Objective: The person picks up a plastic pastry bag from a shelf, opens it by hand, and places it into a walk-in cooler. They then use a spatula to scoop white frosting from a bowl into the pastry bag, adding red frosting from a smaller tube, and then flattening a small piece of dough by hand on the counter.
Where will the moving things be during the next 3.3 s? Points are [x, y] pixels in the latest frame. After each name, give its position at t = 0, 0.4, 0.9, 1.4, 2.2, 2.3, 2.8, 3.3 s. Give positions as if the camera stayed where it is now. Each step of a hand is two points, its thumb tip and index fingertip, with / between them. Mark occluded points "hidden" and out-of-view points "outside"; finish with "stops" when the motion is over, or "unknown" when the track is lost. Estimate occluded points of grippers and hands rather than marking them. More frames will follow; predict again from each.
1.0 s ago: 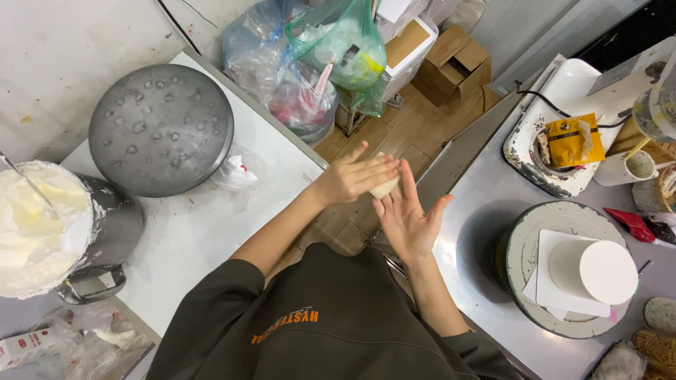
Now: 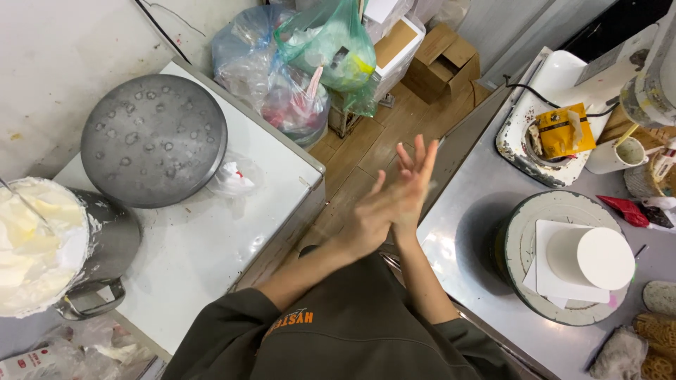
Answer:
small flat beige dough piece: [373, 176] [371, 173] [377, 182] [392, 188] [375, 203] [376, 187] [428, 266] [460, 170]
left hand: [395, 203]/[414, 190] [362, 172]/[377, 162] [374, 183]/[378, 176] [381, 184]/[393, 169] [370, 212]/[377, 202] [372, 202]/[382, 189] [416, 255]/[432, 253] [454, 165]/[459, 166]
right hand: [405, 171]/[436, 141] [412, 192]/[384, 164] [453, 215]/[419, 164] [447, 226]/[429, 173] [492, 181]/[465, 131] [480, 185]/[451, 135] [579, 242]/[575, 183] [560, 265]/[583, 232]

